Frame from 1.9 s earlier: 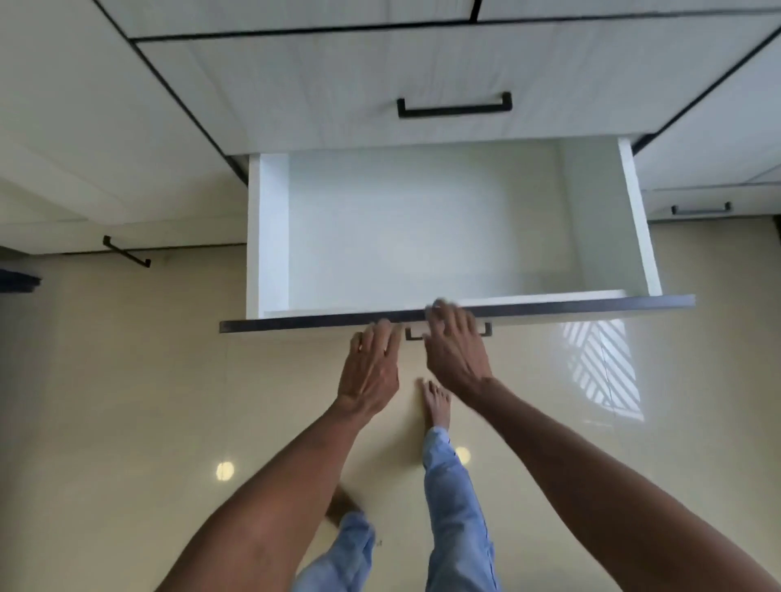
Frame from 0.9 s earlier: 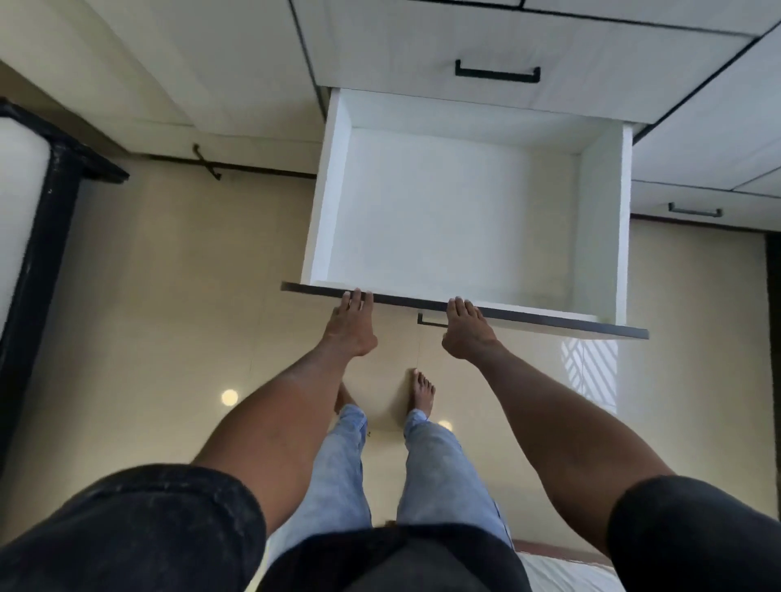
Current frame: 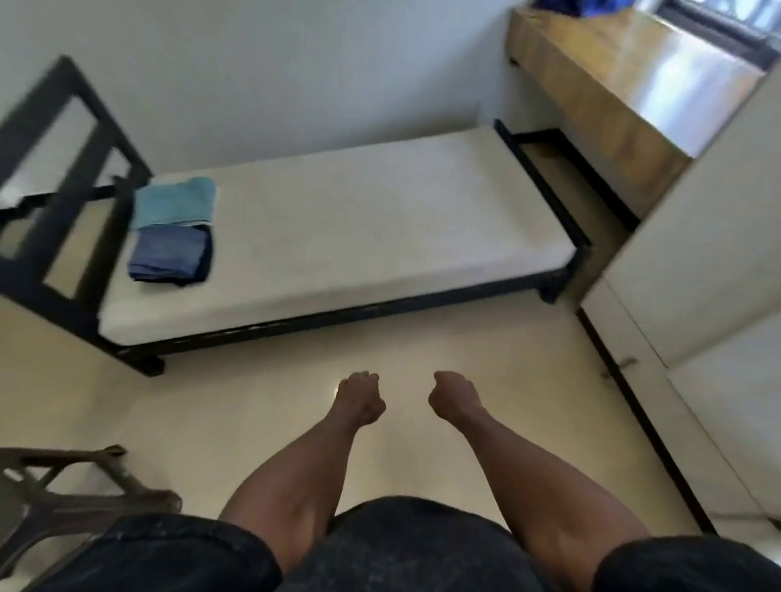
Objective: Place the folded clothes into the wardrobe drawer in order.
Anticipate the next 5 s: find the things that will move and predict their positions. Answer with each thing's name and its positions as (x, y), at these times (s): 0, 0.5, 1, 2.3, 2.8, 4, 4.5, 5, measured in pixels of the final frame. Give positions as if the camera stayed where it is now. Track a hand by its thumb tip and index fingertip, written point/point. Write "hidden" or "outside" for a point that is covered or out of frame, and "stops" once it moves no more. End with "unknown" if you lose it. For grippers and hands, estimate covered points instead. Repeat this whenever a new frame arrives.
folded blue and dark jeans stack: (171, 254) (171, 254) (171, 254) (155, 262) (171, 263) (509, 488) outside outside
left hand: (372, 397)/(371, 384) (221, 288)/(221, 284) (129, 231)/(124, 231) (131, 245)/(137, 257) (140, 241)/(151, 258) (507, 443)/(507, 448) outside/(769, 580) outside
right hand: (447, 391)/(441, 389) (288, 263)/(287, 268) (199, 203)/(193, 199) (154, 244)/(169, 250) (162, 244)/(184, 256) (524, 516)/(533, 542) outside outside

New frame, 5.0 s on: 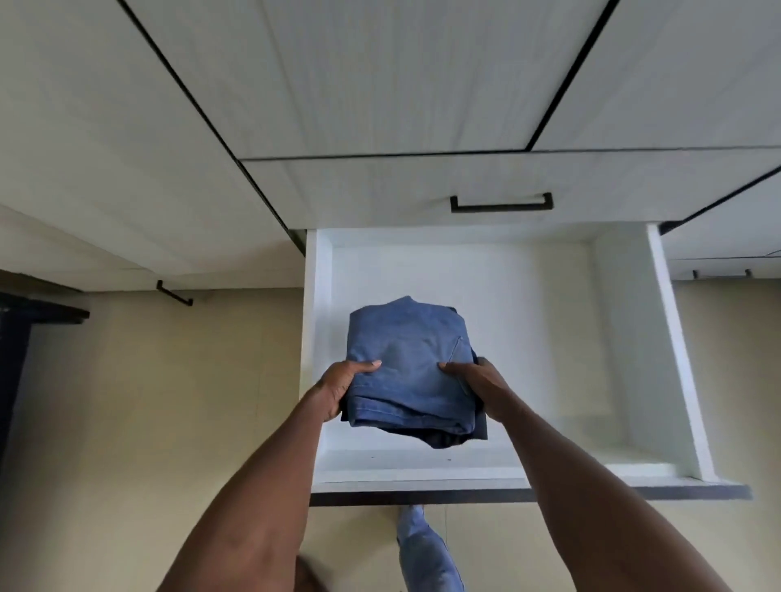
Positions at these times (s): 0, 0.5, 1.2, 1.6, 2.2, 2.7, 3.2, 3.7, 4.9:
folded blue and dark jeans stack: (412, 371) (390, 352) stops
left hand: (386, 369)/(380, 375) (362, 368)/(350, 329) (202, 560)/(194, 513) outside outside unknown
right hand: (436, 365)/(453, 364) (413, 362)/(412, 327) (271, 523)/(270, 498) outside outside outside outside outside outside

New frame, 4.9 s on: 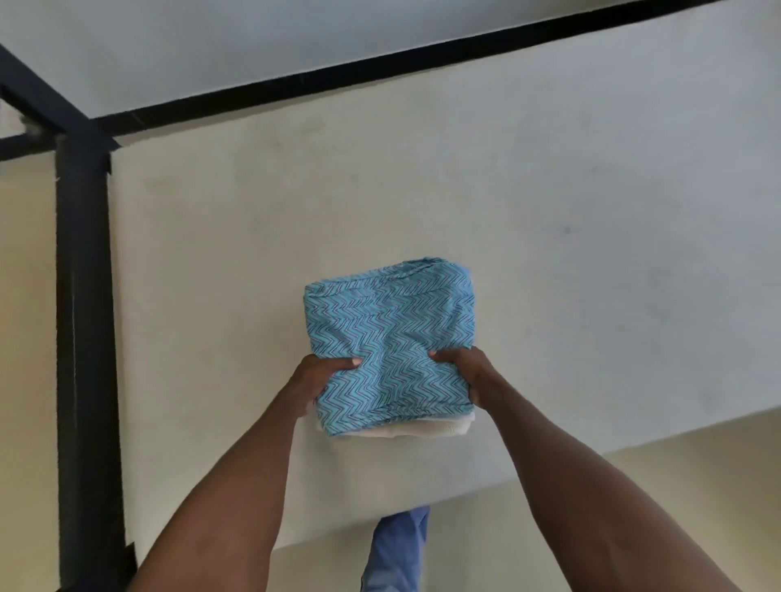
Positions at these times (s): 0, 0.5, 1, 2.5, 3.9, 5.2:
folded teal zigzag and cream cloth stack: (390, 348) outside hidden outside outside hidden
left hand: (366, 367)/(354, 359) outside unknown
right hand: (427, 362)/(433, 356) outside unknown

